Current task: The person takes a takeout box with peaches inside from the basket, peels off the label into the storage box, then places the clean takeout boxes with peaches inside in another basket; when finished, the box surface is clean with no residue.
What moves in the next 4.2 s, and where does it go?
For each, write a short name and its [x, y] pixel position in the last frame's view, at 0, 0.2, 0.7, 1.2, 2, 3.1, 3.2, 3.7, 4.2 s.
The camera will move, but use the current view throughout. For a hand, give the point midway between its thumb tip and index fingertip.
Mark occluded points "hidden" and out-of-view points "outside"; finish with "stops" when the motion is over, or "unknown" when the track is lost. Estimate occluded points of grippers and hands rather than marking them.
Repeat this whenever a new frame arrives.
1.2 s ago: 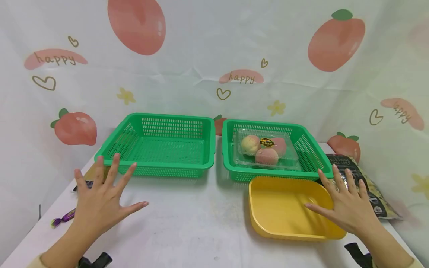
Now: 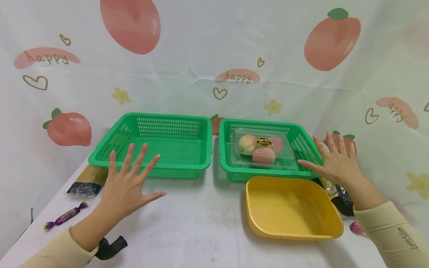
right hand: [307, 148] [310, 137] [312, 125] [310, 131] [307, 144] stops

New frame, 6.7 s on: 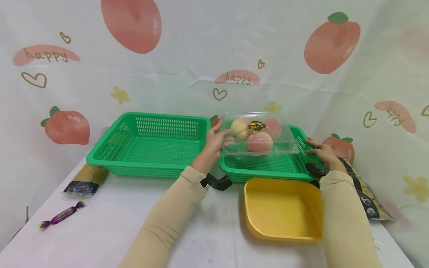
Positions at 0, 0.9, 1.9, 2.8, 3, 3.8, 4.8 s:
clear plastic takeout box of peaches: [257, 134] [244, 148] [215, 199] [202, 217] [201, 217] [201, 215] [203, 212]
black and gold label sticker: [257, 126] [242, 138] [215, 188] [205, 205] [204, 206] [204, 204] [205, 201]
left hand: [224, 124] [202, 135] [169, 177] [160, 198] [160, 199] [160, 200] [169, 190]

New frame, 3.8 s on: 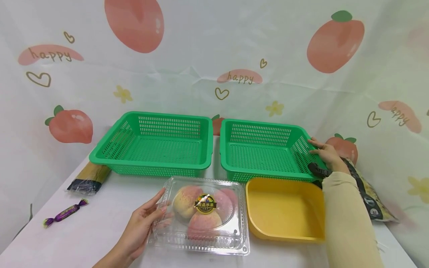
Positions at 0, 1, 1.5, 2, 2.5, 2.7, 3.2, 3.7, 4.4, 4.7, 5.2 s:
black and gold label sticker: [205, 203] [207, 200] [207, 200] [207, 200] [207, 200] [207, 200] [206, 201] [207, 200] [206, 199] [208, 193] [226, 184]
left hand: [162, 199] [171, 189] unknown

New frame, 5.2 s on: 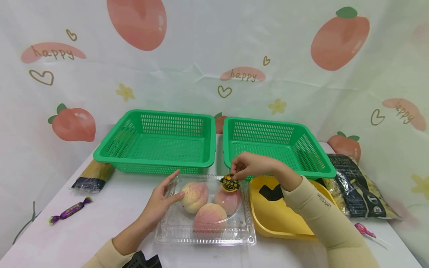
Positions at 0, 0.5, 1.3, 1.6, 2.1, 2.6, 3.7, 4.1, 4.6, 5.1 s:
black and gold label sticker: [230, 182] [251, 182] [272, 194] [274, 197] [275, 199] [275, 198] [282, 196] [290, 199] stops
right hand: [232, 180] [252, 179] [273, 189] [277, 192] [277, 194] [278, 196] [286, 190] [286, 185] [270, 167] [250, 153]

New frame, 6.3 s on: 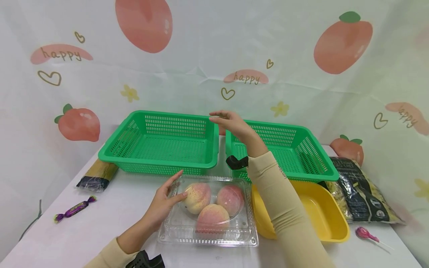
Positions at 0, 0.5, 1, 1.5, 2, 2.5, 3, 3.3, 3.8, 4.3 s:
clear plastic takeout box of peaches: [210, 211] [210, 211] [210, 211] [210, 211] [209, 211] [202, 214] [183, 218] [167, 206] [154, 175] [154, 140]
right hand: [208, 116] [205, 115] [204, 121] [207, 128] [209, 129] stops

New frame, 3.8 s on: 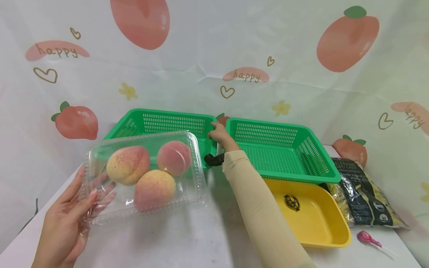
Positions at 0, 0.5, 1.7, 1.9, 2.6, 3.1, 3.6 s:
clear plastic takeout box of peaches: [147, 176] [148, 140] [167, 133] [170, 133] [177, 136] [178, 140] [178, 140]
left hand: [85, 181] [94, 136] [145, 108] [147, 111] [150, 119] [150, 127] [151, 127]

